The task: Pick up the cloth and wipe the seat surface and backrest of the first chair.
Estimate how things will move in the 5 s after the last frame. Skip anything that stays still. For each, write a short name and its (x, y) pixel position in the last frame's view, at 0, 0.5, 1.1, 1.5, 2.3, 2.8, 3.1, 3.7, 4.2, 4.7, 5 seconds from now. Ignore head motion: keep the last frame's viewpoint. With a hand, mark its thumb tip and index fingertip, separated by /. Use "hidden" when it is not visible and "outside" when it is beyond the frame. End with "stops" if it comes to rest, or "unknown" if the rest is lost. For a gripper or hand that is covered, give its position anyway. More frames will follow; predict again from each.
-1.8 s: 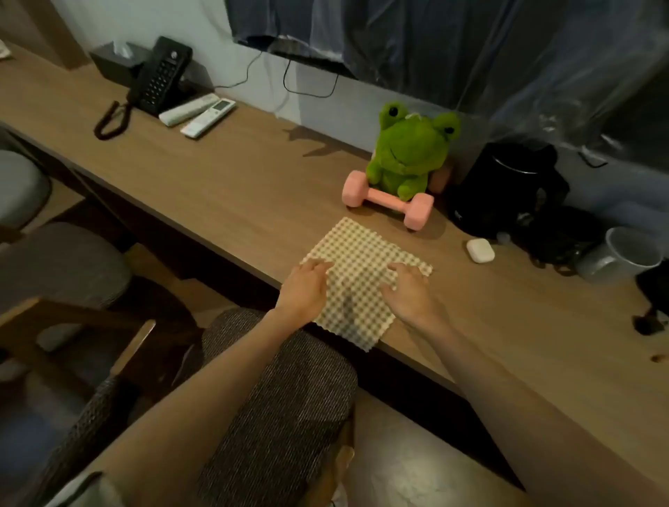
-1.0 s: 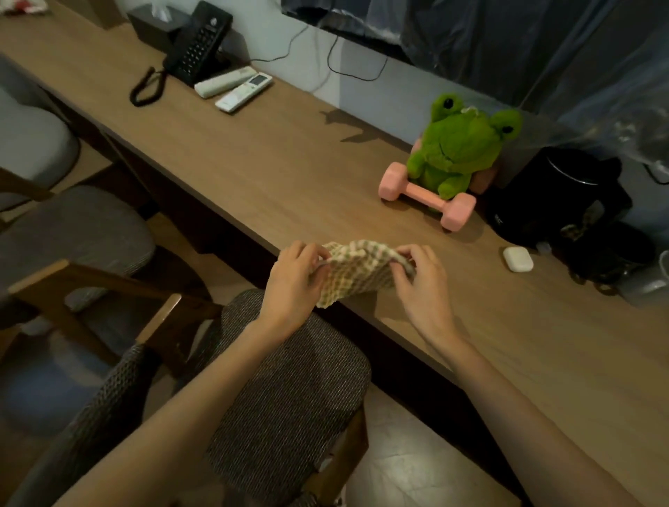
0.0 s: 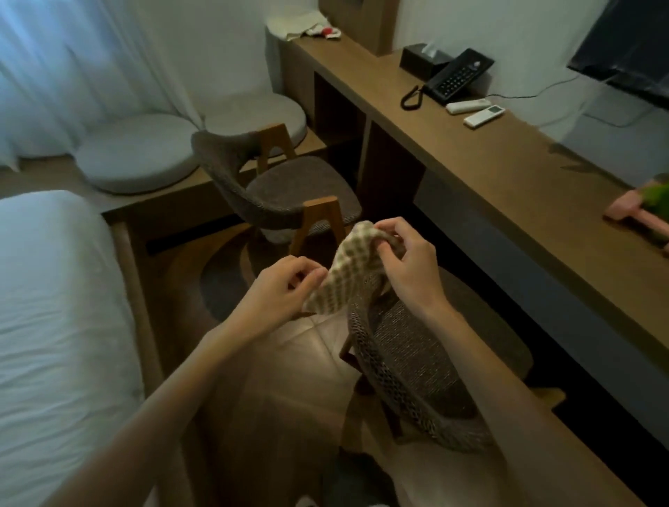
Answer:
checkered yellow cloth: (350, 268) (278, 223) (278, 149) (292, 134) (314, 159) (321, 189) (323, 190) (306, 188) (294, 182) (261, 183) (269, 183)
left hand: (322, 273)/(330, 273) (261, 210)/(257, 196) (273, 126)/(280, 122) (288, 112)/(293, 114) (291, 143)/(292, 144) (287, 192)/(282, 182) (286, 204)/(275, 192) (284, 207)/(262, 193) (284, 208)/(255, 200) stops
right hand: (377, 240)/(368, 231) (291, 182)/(279, 178) (295, 137)/(298, 133) (300, 121)/(303, 125) (317, 145)/(318, 145) (313, 191)/(317, 181) (319, 191)/(314, 180) (294, 184)/(295, 185) (298, 180)/(291, 172) (251, 181)/(244, 181) (271, 183)/(260, 177)

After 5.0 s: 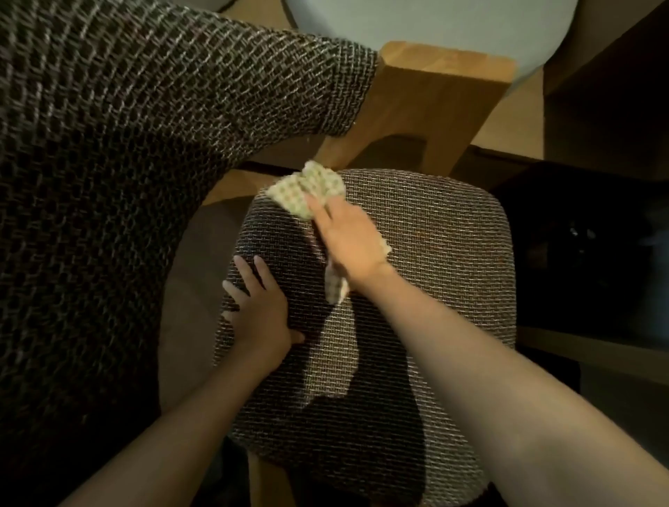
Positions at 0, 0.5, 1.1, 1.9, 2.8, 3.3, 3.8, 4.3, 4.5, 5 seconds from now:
checkered yellow cloth: (326, 220) (463, 206) (322, 265) (322, 258) (363, 283) (373, 319) (340, 296) (310, 310) (309, 262) (305, 239)
left hand: (306, 334)/(257, 256) (308, 335)/(259, 257) (306, 350)/(249, 280) (305, 352)/(258, 276) (333, 266)/(330, 260) (324, 262)/(304, 248) (249, 277)/(243, 244) (229, 295)/(234, 259) (238, 293)/(235, 260) (240, 298)/(250, 271)
right hand: (330, 225)/(314, 189) (442, 221)/(451, 189) (324, 290)/(311, 276) (321, 305)/(310, 278) (383, 270)/(384, 265) (428, 272)/(444, 269) (322, 295)/(326, 261) (270, 309)/(263, 300) (303, 233)/(280, 231) (287, 252)/(277, 225)

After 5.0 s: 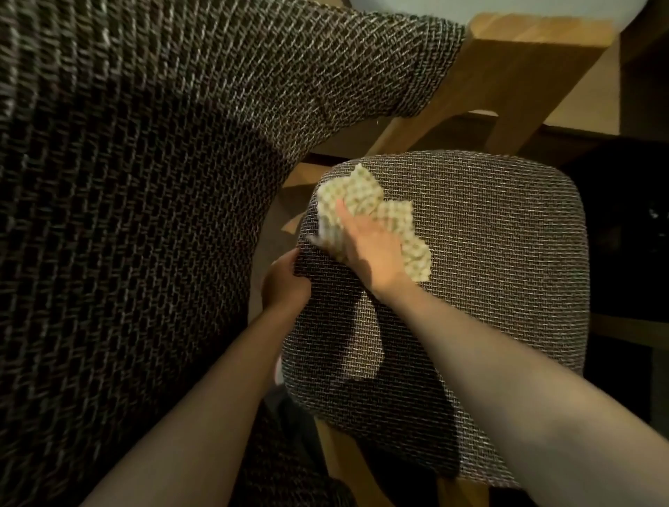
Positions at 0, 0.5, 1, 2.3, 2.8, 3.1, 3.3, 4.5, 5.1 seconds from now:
checkered yellow cloth: (368, 222) (357, 231) (548, 236) (500, 346) (473, 390) (557, 454) (513, 453) (348, 283) (301, 288)
left hand: (308, 277)/(316, 251) (315, 260)/(327, 236) (424, 254)/(433, 213) (375, 344)/(389, 298) (395, 371)/(424, 331) (410, 377)/(429, 334) (419, 375)/(432, 347) outside (149, 459)/(46, 492)
right hand: (350, 234)/(340, 208) (353, 215)/(332, 183) (581, 229)/(585, 194) (500, 355)/(505, 334) (461, 426)/(459, 386) (543, 465)/(541, 456) (489, 485)/(502, 437) (333, 245)/(332, 225) (299, 304)/(283, 285)

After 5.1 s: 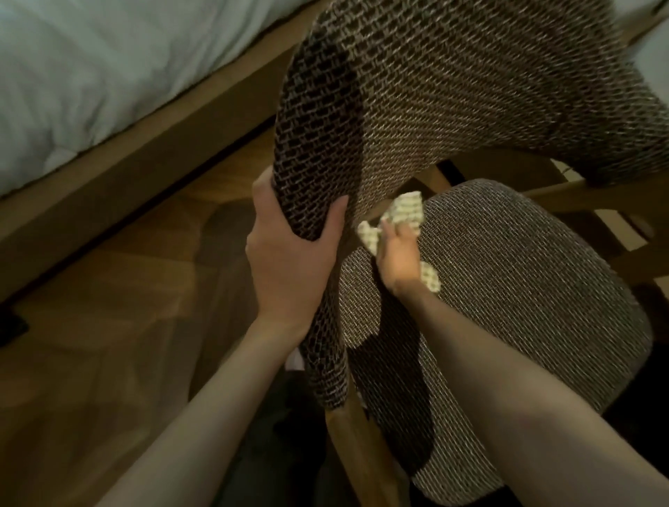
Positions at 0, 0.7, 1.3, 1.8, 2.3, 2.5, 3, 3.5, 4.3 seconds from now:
checkered yellow cloth: (397, 232) (375, 275) (443, 469) (532, 375) (624, 126) (569, 49) (636, 36) outside outside
left hand: (342, 196)/(283, 163) (340, 228)/(284, 201) (339, 264)/(288, 233) (325, 190)/(256, 125) outside outside outside outside outside/(661, 78)
right hand: (387, 240)/(387, 220) (374, 292)/(362, 260) (431, 487)/(429, 467) (582, 353)/(577, 309) outside outside outside outside outside

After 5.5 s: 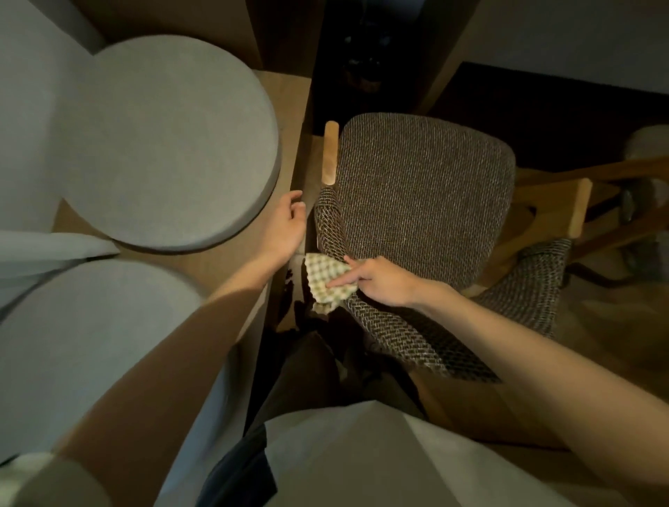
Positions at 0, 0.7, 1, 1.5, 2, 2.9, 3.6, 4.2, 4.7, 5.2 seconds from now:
checkered yellow cloth: (330, 280) (399, 349) (534, 352) (422, 312) (396, 293) (401, 291) (396, 294) (360, 261) (341, 216) (346, 213)
left hand: (304, 202)/(302, 191) (342, 280)/(355, 273) (374, 291)/(333, 273) (355, 287)/(330, 274) (345, 271)/(323, 261) (363, 306)/(337, 298) (374, 306)/(351, 294) (358, 275)/(325, 266) (341, 259)/(310, 250) (336, 257)/(311, 252)
right hand: (364, 281)/(329, 282) (439, 338)/(409, 363) (566, 347)/(559, 375) (440, 331)/(409, 316) (399, 298)/(378, 285) (407, 299)/(398, 303) (400, 296)/(390, 304) (367, 270)/(353, 264) (345, 238)/(335, 205) (346, 239)/(332, 210)

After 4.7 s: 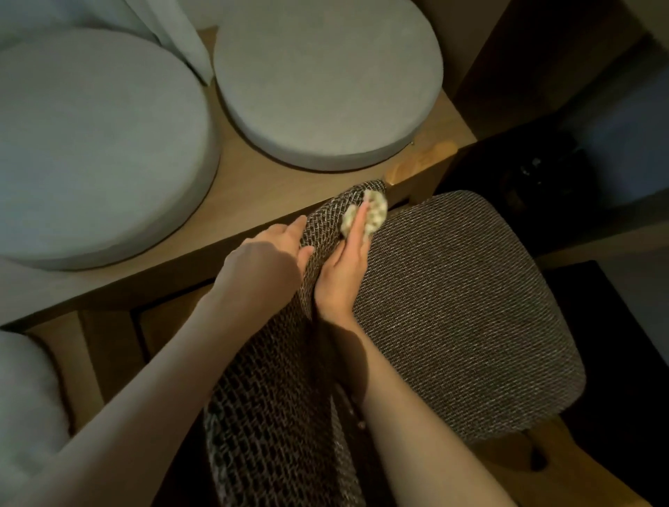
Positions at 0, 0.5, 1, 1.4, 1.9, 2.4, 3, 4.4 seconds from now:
checkered yellow cloth: (363, 214) (371, 225) (356, 235) (312, 378) (304, 374) (340, 441) outside outside
left hand: (311, 237)/(301, 203) (308, 226)/(298, 203) (269, 251)/(266, 240) (248, 311)/(232, 277) (260, 347)/(213, 301) (264, 434)/(191, 387) (278, 477)/(194, 442) outside
right hand: (343, 238)/(369, 198) (344, 245)/(364, 209) (342, 244)/(359, 211) (317, 430)/(296, 389) (318, 425)/(291, 381) (352, 484)/(322, 434) outside/(399, 484) outside

